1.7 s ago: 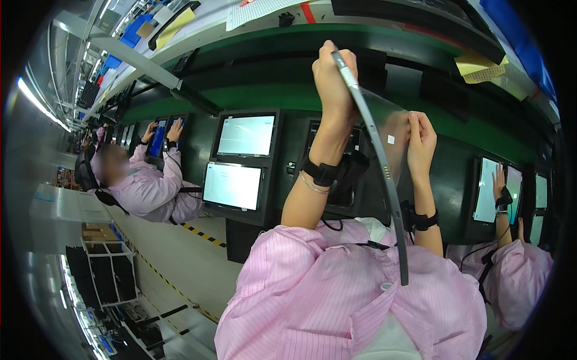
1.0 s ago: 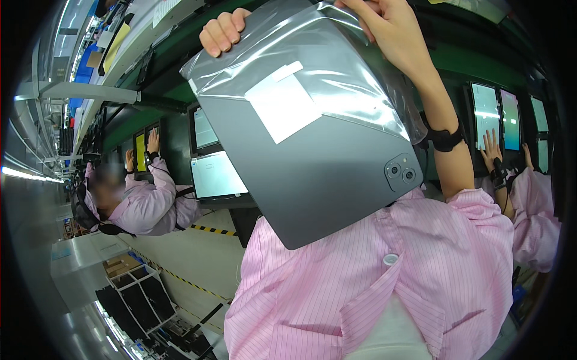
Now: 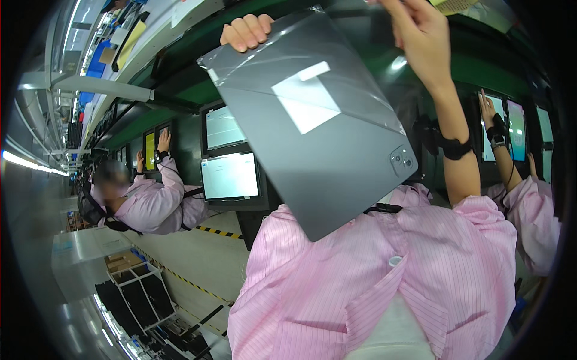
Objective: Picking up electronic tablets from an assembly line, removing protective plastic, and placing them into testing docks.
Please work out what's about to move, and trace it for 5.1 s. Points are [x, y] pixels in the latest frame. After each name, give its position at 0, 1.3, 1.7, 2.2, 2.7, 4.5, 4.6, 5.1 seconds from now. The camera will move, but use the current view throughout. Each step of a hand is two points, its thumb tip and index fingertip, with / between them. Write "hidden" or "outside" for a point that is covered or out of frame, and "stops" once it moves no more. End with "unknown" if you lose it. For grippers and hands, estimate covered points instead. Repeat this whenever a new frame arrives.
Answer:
gray tablet with protective film: [308, 124] [305, 132] [307, 135] [348, 71] [359, 117] [395, 147] [396, 148] [399, 152]
left hand: [222, 42]/[241, 50] [248, 83]/[252, 82] [259, 86]/[263, 87] [273, 87]/[292, 82] [323, 147]/[327, 143] [277, 136]/[278, 131] [280, 140]/[284, 136] [280, 141]/[287, 139]
right hand: [384, 0]/[377, 8] [383, 136]/[370, 120] [382, 142]/[371, 130] [402, 80]/[406, 66] [424, 68]/[393, 65] [443, 113]/[435, 110] [462, 127]/[456, 124] [477, 187]/[478, 183]

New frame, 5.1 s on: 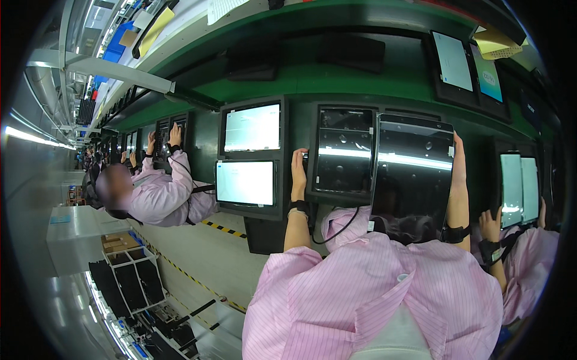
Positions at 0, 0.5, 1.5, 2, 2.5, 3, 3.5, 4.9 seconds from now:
gray tablet with protective film: [413, 176] [408, 179] [412, 173] [413, 174] [415, 176] [417, 157] [409, 157] [415, 175]
gray tablet with protective film: [344, 151] [344, 151] [344, 151] [344, 151] [344, 151] [344, 151] [344, 151] [361, 139]
left hand: [301, 153]/[307, 152] [295, 149]/[299, 142] [357, 157]/[379, 161] [363, 160]/[376, 154] [364, 159]/[379, 156] [354, 131]/[357, 134] [330, 147]/[332, 148] [322, 147]/[312, 133]
right hand: [482, 220]/[484, 217] [479, 185]/[468, 184] [454, 133]/[441, 132] [455, 131]/[438, 129] [457, 135]/[439, 133] [447, 124]/[436, 130] [418, 145]/[433, 139] [367, 137]/[375, 138]

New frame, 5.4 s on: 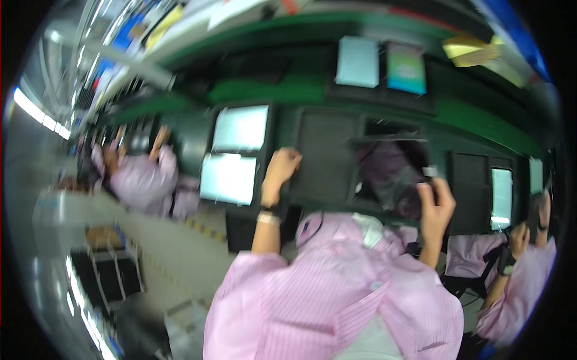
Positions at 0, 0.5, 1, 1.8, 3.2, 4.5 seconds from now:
gray tablet with protective film: [393, 177] [429, 183] [423, 185] [424, 166] [406, 110] [415, 136]
small metal and black device: hidden [281, 156] [295, 111] [278, 156] [282, 154] [282, 154]
left hand: [301, 159]/[298, 159] [284, 160]/[277, 151] [309, 116]/[290, 84] [280, 162]/[273, 146] [390, 112]/[389, 85] [356, 143]/[378, 130]
right hand: [423, 186]/[427, 184] [452, 196]/[455, 191] [444, 191]/[446, 187] [437, 185]/[440, 180] [467, 108]/[495, 103] [439, 122]/[433, 119]

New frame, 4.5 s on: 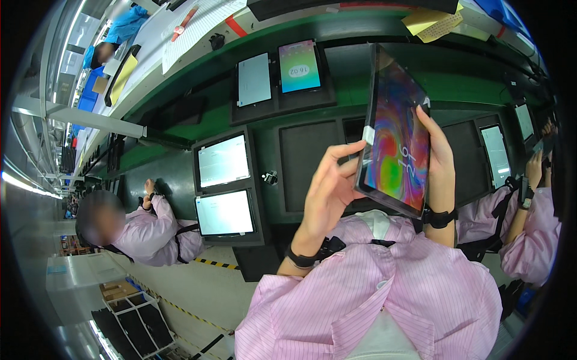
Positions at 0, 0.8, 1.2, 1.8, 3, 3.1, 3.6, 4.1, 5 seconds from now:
gray tablet with protective film: [397, 135] [375, 143] [379, 147] [424, 166] [430, 172] [452, 176] [443, 186] [437, 185] [398, 184]
left hand: [337, 166]/[357, 142] [333, 197]/[342, 164] [321, 183]/[334, 159] [407, 178]/[404, 188] [419, 247]/[423, 241] [410, 214]/[410, 211] [348, 155]/[352, 171] [350, 153]/[354, 168] [411, 158]/[409, 168]
right hand: [418, 109]/[411, 106] [401, 113]/[394, 106] [416, 117]/[412, 105] [417, 102]/[408, 133] [444, 96]/[430, 126] [441, 93]/[439, 133] [430, 91]/[439, 137] [430, 96]/[433, 137] [425, 115]/[411, 144]

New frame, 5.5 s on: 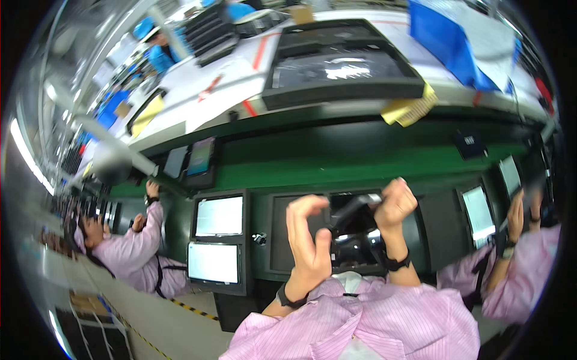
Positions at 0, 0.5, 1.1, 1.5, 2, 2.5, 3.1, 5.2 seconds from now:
gray tablet with protective film: [356, 211] [317, 195] [333, 227] [303, 240] [299, 244] [298, 239] [328, 226] [299, 238]
left hand: [326, 222]/[330, 211] [216, 162]/[247, 168] [257, 140]/[279, 174] [229, 157]/[241, 177] [234, 172]/[244, 181] [233, 191]/[238, 191] [272, 200]/[274, 202] [278, 247]/[268, 244]
right hand: [395, 182]/[386, 195] [388, 231]/[394, 214] [371, 171]/[366, 174] [361, 152]/[355, 156] [383, 191]/[374, 191] [379, 244]/[358, 233] [388, 240]/[381, 229] [385, 234]/[393, 235]

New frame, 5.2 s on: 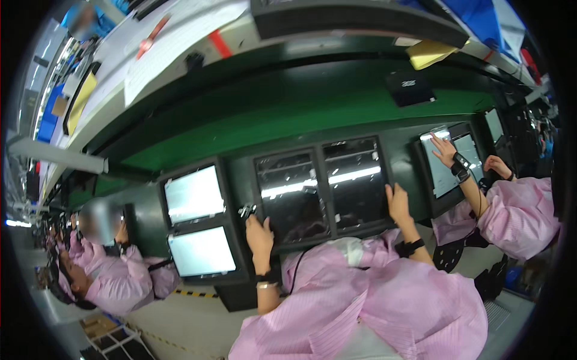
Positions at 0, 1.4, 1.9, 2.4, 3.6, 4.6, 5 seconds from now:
Acer tablet: [410, 87] [382, 106] [388, 87] [381, 91] [351, 100] stops
empty black foam tray: [237, 297] [237, 297] [237, 297] [237, 297] [238, 285] [241, 277] [329, 186]
left hand: [272, 219]/[259, 217] [230, 202]/[230, 201] [236, 210]/[236, 207] [218, 266]/[211, 283] [276, 298]/[280, 304] [245, 348]/[249, 345] [272, 237]/[262, 237]
right hand: [388, 186]/[395, 186] [374, 111]/[390, 98] [376, 103]/[379, 90] [368, 113]/[380, 96] [265, 203]/[254, 194] [321, 224]/[299, 211] [393, 178]/[401, 163]

